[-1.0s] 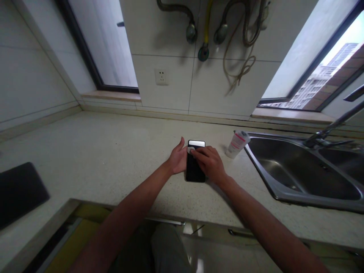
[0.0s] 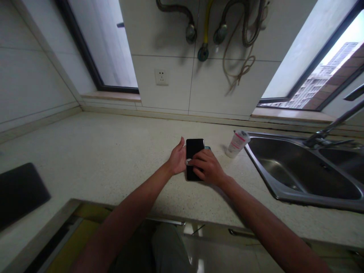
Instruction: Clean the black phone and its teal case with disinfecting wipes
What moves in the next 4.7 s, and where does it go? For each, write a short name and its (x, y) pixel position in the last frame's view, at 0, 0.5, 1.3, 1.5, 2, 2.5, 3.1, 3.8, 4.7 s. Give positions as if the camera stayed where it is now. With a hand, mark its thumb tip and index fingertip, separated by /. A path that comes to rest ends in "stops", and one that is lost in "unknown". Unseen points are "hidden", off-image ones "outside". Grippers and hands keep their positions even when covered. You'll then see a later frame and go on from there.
phone with black screen and white back: (195, 159) (196, 162) (190, 157) (188, 155) (189, 159) (191, 164) (189, 159) (186, 163) (189, 166)
white disinfecting wipe: (189, 162) (203, 143) (191, 152) (188, 155) (192, 152) (201, 149) (194, 152) (186, 156) (194, 144)
left hand: (184, 138)/(202, 142) (187, 140)/(204, 142) (187, 140)/(194, 147) (187, 139)/(192, 147) (193, 145)/(194, 146) (198, 148)/(198, 150) (192, 141)/(195, 151) (185, 144)/(195, 144) (187, 140)/(202, 146)
right hand: (194, 165)/(189, 165) (208, 149)/(201, 144) (198, 157)/(191, 154) (196, 161)/(189, 158) (199, 158)/(193, 155) (205, 152)/(200, 149) (196, 158)/(191, 155) (191, 164)/(182, 159) (200, 154)/(193, 144)

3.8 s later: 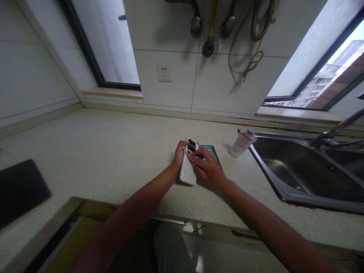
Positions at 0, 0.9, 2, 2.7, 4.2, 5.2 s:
phone with black screen and white back: (189, 162) (192, 165) (193, 166) (189, 158) (190, 159) (184, 155)
white disinfecting wipe: (189, 155) (198, 143) (205, 146) (190, 168) (186, 163) (187, 171)
left hand: (189, 142)/(199, 143) (190, 138)/(206, 145) (190, 138)/(206, 141) (178, 136)/(193, 136) (181, 136)/(195, 138) (172, 136)/(186, 136)
right hand: (195, 164)/(185, 158) (204, 153)/(197, 143) (208, 152)/(202, 151) (197, 173)/(190, 174) (193, 170)/(185, 167) (192, 176)/(187, 172)

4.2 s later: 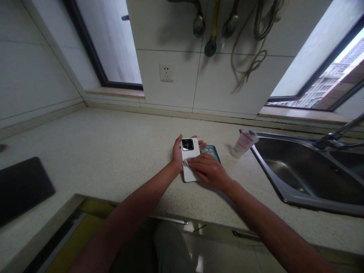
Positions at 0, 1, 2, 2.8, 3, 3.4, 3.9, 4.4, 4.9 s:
phone with black screen and white back: (191, 159) (186, 154) (184, 155) (189, 161) stops
white disinfecting wipe: (187, 162) (188, 170) (189, 166) (197, 154) (199, 149) (198, 143) (197, 143) (192, 149) (186, 161)
left hand: (182, 136)/(196, 138) (173, 136)/(187, 135) (171, 139)/(182, 138) (181, 138)/(195, 139) (184, 138)/(199, 139) (184, 138)/(197, 142) (186, 138)/(200, 144) (187, 138)/(203, 142) (184, 137)/(199, 139)
right hand: (194, 169)/(186, 167) (192, 175)/(188, 171) (194, 172)/(188, 167) (200, 157)/(198, 151) (203, 153)/(202, 145) (204, 156)/(199, 142) (206, 157)/(200, 142) (201, 163)/(189, 156) (194, 175)/(184, 175)

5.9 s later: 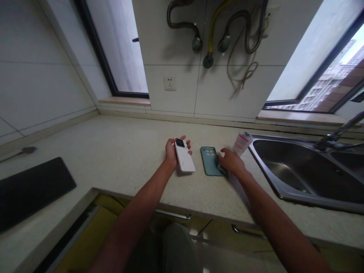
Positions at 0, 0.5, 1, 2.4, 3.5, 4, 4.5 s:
phone with black screen and white back: (184, 155) (188, 153) (191, 160) (191, 160) (196, 153) (194, 151) (203, 145)
white disinfecting wipe: (222, 167) (218, 170) (212, 170) (202, 173) stops
teal phone case: (211, 161) (208, 162) (203, 159) (190, 160) (195, 154) (193, 151) (202, 146)
left hand: (177, 140)/(185, 137) (182, 135)/(187, 138) (194, 144)/(187, 143) (194, 141)/(186, 140) (196, 145)/(194, 148) (192, 142)/(190, 147) (203, 153)/(200, 151)
right hand: (219, 155)/(221, 153) (216, 159)/(217, 163) (207, 153)/(208, 155) (195, 159)/(198, 156) (201, 155)/(202, 156) (194, 162)/(194, 155) (202, 153)/(202, 151)

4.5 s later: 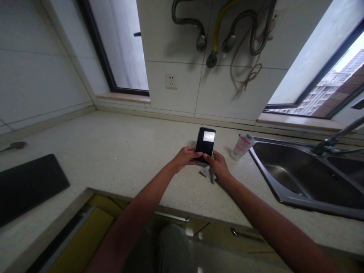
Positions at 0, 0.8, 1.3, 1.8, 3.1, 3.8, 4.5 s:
phone with black screen and white back: (204, 146) (202, 148) (192, 156) (189, 161) stops
teal phone case: (204, 147) (202, 149) (192, 157) (189, 162) stops
left hand: (204, 154)/(201, 152) (201, 147)/(196, 149) (205, 156)/(187, 136) (197, 160)/(187, 143) (173, 147)/(171, 153) (175, 147)/(171, 153) (197, 163)/(183, 151)
right hand: (203, 154)/(203, 152) (202, 157)/(202, 152) (191, 168)/(195, 168) (209, 148)/(207, 155) (213, 149)/(209, 153) (217, 145)/(224, 157) (186, 179)/(197, 186)

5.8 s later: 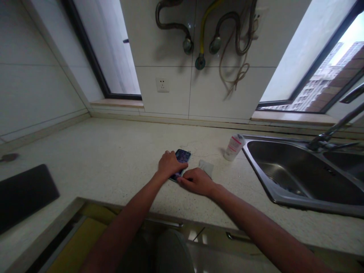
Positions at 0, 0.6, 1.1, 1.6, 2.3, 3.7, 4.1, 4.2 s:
phone with black screen and white back: (180, 165) (178, 158) (180, 159) (177, 157) (185, 150) (183, 154) stops
teal phone case: (180, 165) (178, 159) (180, 160) (178, 158) (187, 151) stops
left hand: (185, 164)/(175, 157) (186, 150)/(175, 149) (182, 143)/(179, 151) (176, 140)/(178, 154) (194, 161)/(179, 142) (192, 169)/(182, 141) (191, 169)/(183, 143) (190, 168)/(184, 145)
right hand: (179, 180)/(188, 188) (186, 172)/(183, 168) (186, 177)/(185, 167) (182, 175)/(183, 166) (190, 167)/(187, 155) (186, 174)/(184, 168) (188, 171)/(183, 164) (189, 170)/(183, 160)

